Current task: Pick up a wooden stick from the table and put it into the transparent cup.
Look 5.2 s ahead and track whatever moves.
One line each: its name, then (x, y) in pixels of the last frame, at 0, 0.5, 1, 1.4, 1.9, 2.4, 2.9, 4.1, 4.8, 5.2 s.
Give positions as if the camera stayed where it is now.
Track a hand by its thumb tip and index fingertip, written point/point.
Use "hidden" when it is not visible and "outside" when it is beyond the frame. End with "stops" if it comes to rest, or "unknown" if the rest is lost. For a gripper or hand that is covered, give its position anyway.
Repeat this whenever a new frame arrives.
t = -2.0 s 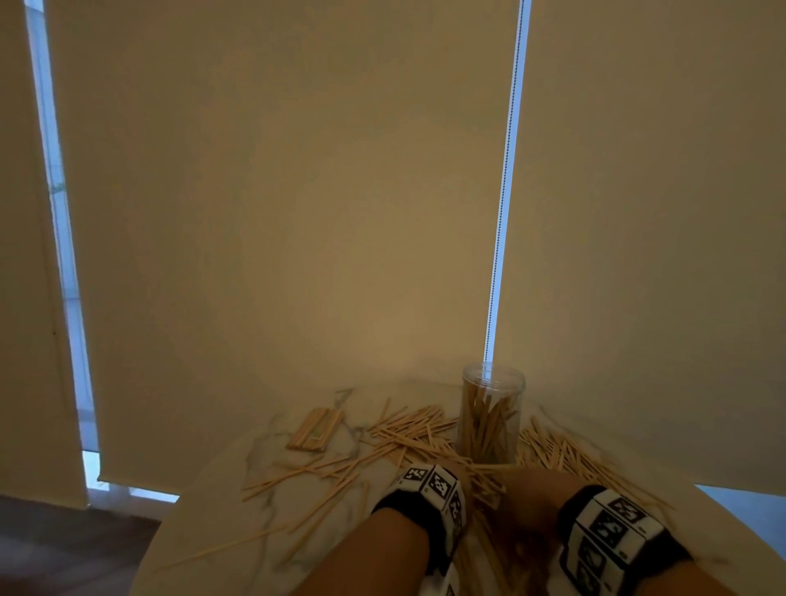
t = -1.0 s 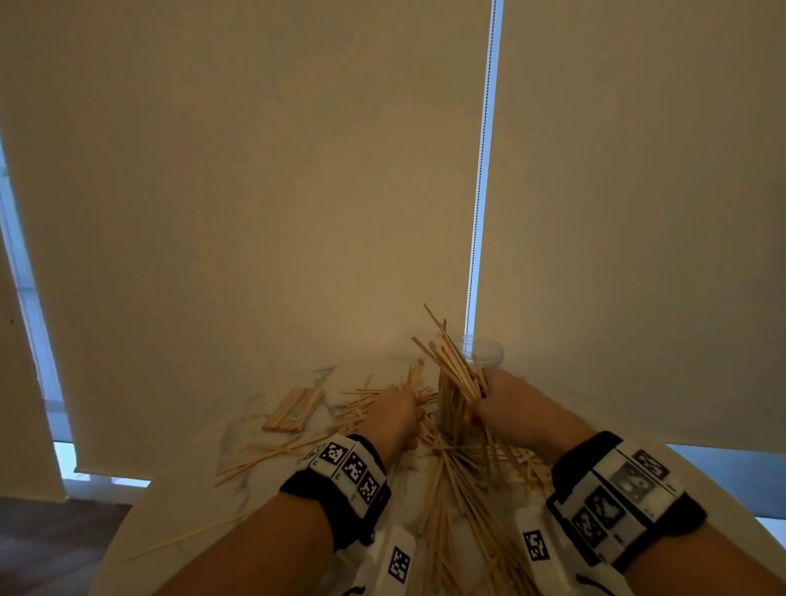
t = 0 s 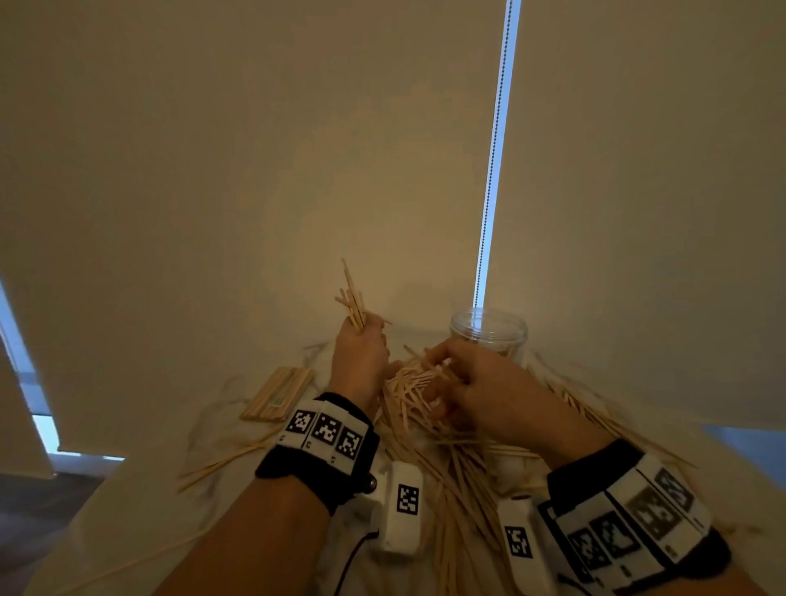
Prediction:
bunch of wooden sticks: (365, 334) (433, 320) (390, 312) (445, 330) (474, 323) (488, 325) (512, 323) (360, 312) (400, 307) (418, 305)
left hand: (374, 315)/(385, 322) (455, 306)/(455, 333) (408, 298)/(418, 305) (461, 316)/(487, 330) (462, 289)/(516, 309) (490, 327)/(506, 335) (502, 311)/(530, 351) (353, 277)/(366, 287) (400, 275)/(415, 295) (430, 284)/(460, 304)
right hand: (442, 377)/(422, 366) (476, 323)/(458, 323) (463, 320)/(442, 338) (498, 285)/(476, 301) (484, 281)/(468, 265) (455, 296)/(508, 244) (497, 303)/(525, 225) (426, 409)/(424, 398) (413, 353)/(422, 365) (424, 336)/(422, 320)

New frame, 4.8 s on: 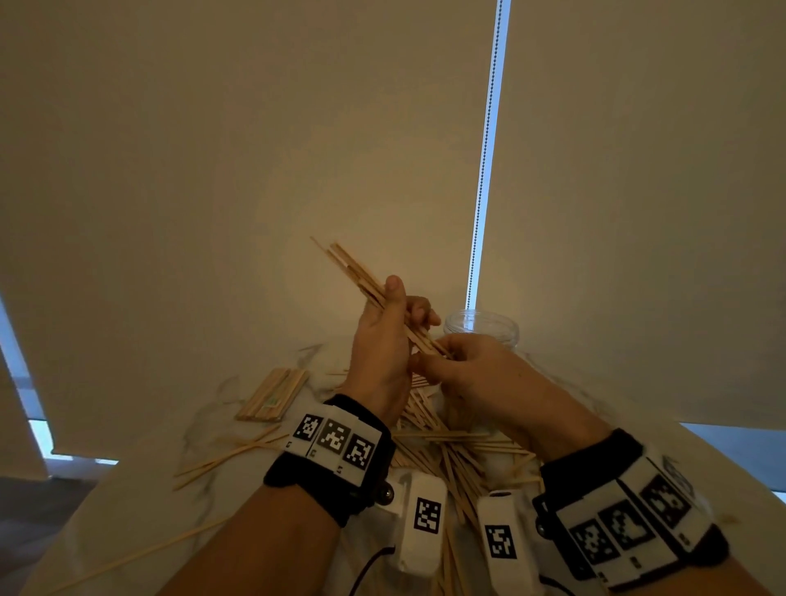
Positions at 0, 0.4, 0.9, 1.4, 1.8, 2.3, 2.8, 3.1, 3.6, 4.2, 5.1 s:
bunch of wooden sticks: (393, 307) (410, 305) (419, 309) (424, 335) (427, 358) (427, 369) (446, 366) (449, 362) (469, 348) (437, 356) (473, 345)
left hand: (393, 277)/(408, 296) (422, 285)/(451, 305) (439, 295)/(453, 319) (372, 265)/(380, 281) (397, 303)/(415, 308) (396, 295)/(420, 302) (457, 315)/(461, 355) (485, 377)/(474, 362) (453, 348)/(455, 343) (425, 295)/(435, 342) (500, 369)/(456, 307)
right hand: (406, 352)/(415, 363) (416, 335)/(414, 320) (422, 330)/(413, 310) (439, 346)/(444, 373) (413, 377)/(429, 398) (425, 383)/(434, 414) (422, 396)/(436, 375) (428, 415)/(451, 369) (461, 360)/(480, 359) (446, 345)/(474, 371) (467, 318)/(475, 319)

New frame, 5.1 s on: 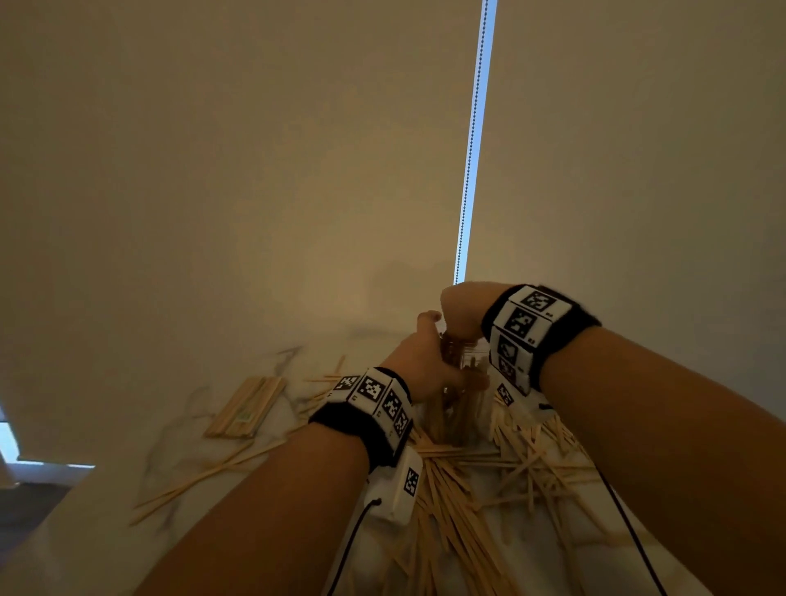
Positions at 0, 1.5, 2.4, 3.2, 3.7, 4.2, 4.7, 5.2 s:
bunch of wooden sticks: hidden hidden outside (470, 590) (466, 528) (422, 432) (344, 396) (328, 376)
left hand: (486, 382)/(440, 312) (428, 469)/(383, 459) outside (388, 578)/(374, 546) (359, 486)/(371, 506) (437, 341)/(426, 412) (327, 341)/(338, 350) (297, 303)/(318, 318)
right hand: (451, 326)/(459, 326) (469, 406)/(483, 417) (417, 594)/(477, 580) (444, 595)/(468, 555) (465, 516)/(487, 561) (427, 456)/(423, 449) (362, 435)/(374, 456) (371, 439)/(385, 463)

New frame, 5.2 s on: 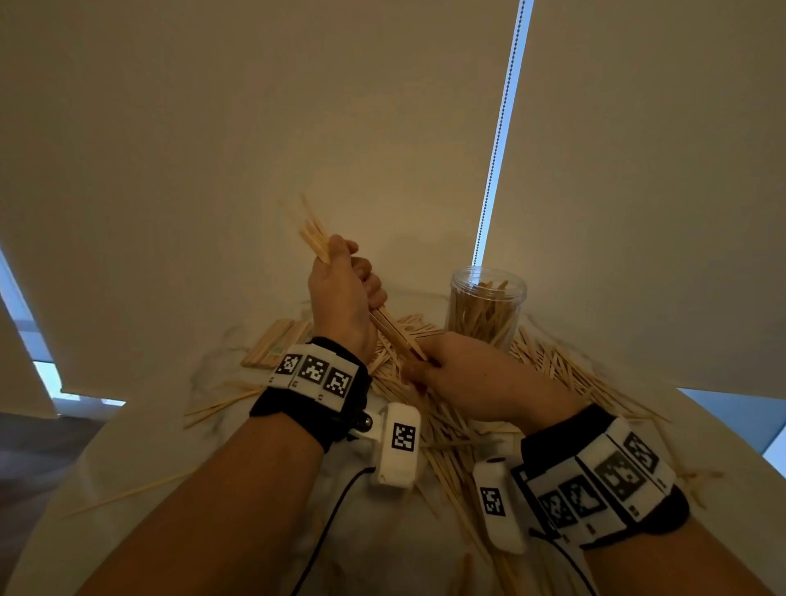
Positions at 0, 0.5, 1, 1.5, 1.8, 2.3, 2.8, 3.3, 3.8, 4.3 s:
bunch of wooden sticks: (366, 305) (368, 285) (404, 293) (458, 270) (489, 321) (471, 329) (480, 305) (466, 313) (496, 276) (498, 277)
left hand: (337, 239)/(357, 253) (375, 227)/(386, 267) (402, 249)/(412, 260) (490, 273)/(461, 309) (499, 351)/(481, 346) (490, 368)/(482, 301) (414, 226)/(423, 255) (480, 268)/(449, 299) (460, 228)/(461, 270) (513, 321)/(464, 264)
right hand: (403, 363)/(414, 385) (463, 321)/(457, 333) (417, 361)/(425, 374) (515, 240)/(499, 269) (519, 241)/(503, 293) (472, 287)/(470, 331) (518, 275)/(527, 317) (481, 266)/(489, 300) (548, 236)/(555, 290) (485, 247)/(511, 242)

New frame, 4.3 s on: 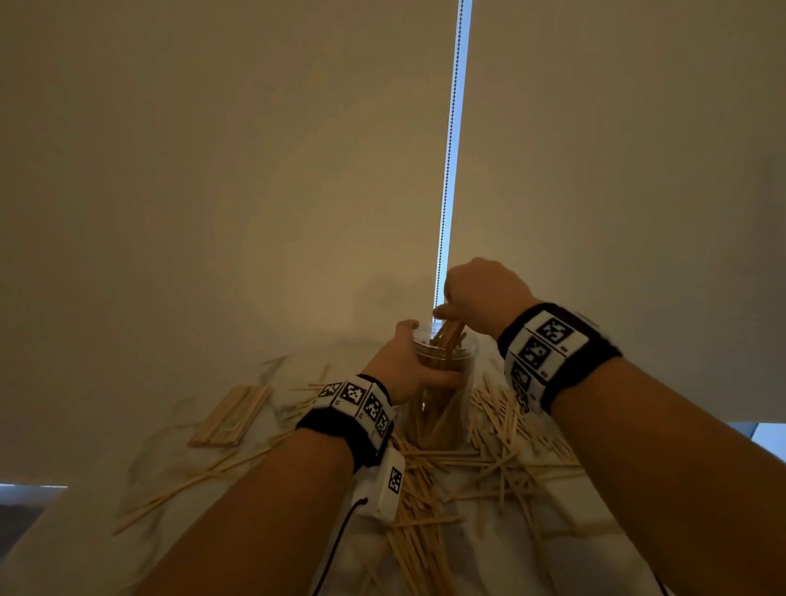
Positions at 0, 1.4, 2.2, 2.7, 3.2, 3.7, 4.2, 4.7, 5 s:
bunch of wooden sticks: hidden hidden outside outside outside (462, 566) (473, 580) (451, 505) (403, 485)
left hand: (465, 381)/(417, 322) (428, 428)/(383, 419) (422, 580)/(400, 519) outside outside (340, 587)/(312, 566) (327, 561)/(315, 534) (340, 464)/(349, 490) (432, 400)/(418, 466)
right hand: (433, 308)/(458, 302) (441, 335)/(449, 350) outside (431, 583)/(449, 571) (326, 546)/(401, 545) (427, 546)/(455, 529) (449, 562)/(471, 558) (448, 500)/(461, 538) (394, 498)/(386, 508)

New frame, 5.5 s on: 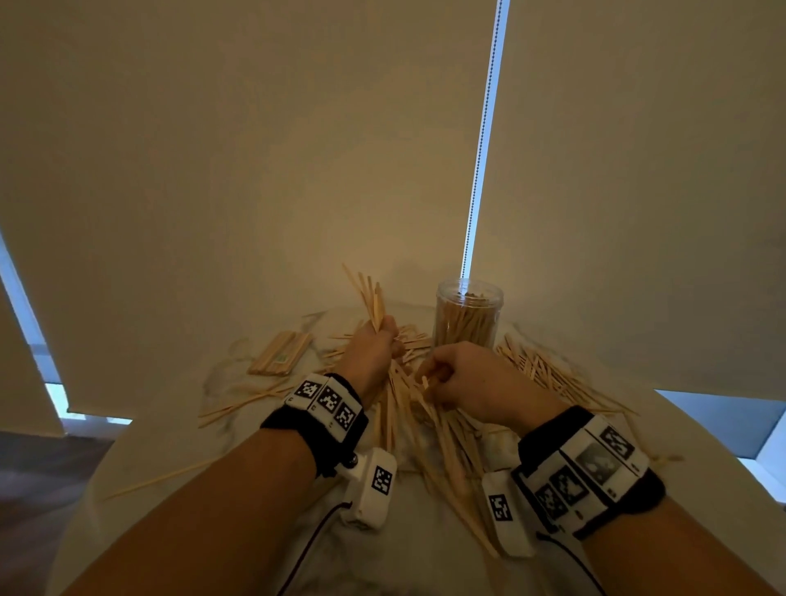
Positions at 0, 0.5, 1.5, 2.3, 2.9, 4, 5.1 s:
bunch of wooden sticks: (383, 344) (423, 324) (388, 301) (487, 330) (466, 336) (461, 325) (429, 334)
left hand: (391, 316)/(397, 335) (433, 310)/(456, 312) (379, 268)/(410, 287) (511, 346)/(476, 365) (494, 365)/(450, 258) (454, 299)/(430, 339) (431, 274)/(433, 315)
right hand: (430, 395)/(419, 383) (439, 316)/(427, 306) (410, 384)/(424, 359) (526, 215)/(505, 223) (462, 276)/(463, 292) (489, 291)/(509, 330) (446, 292)/(455, 331)

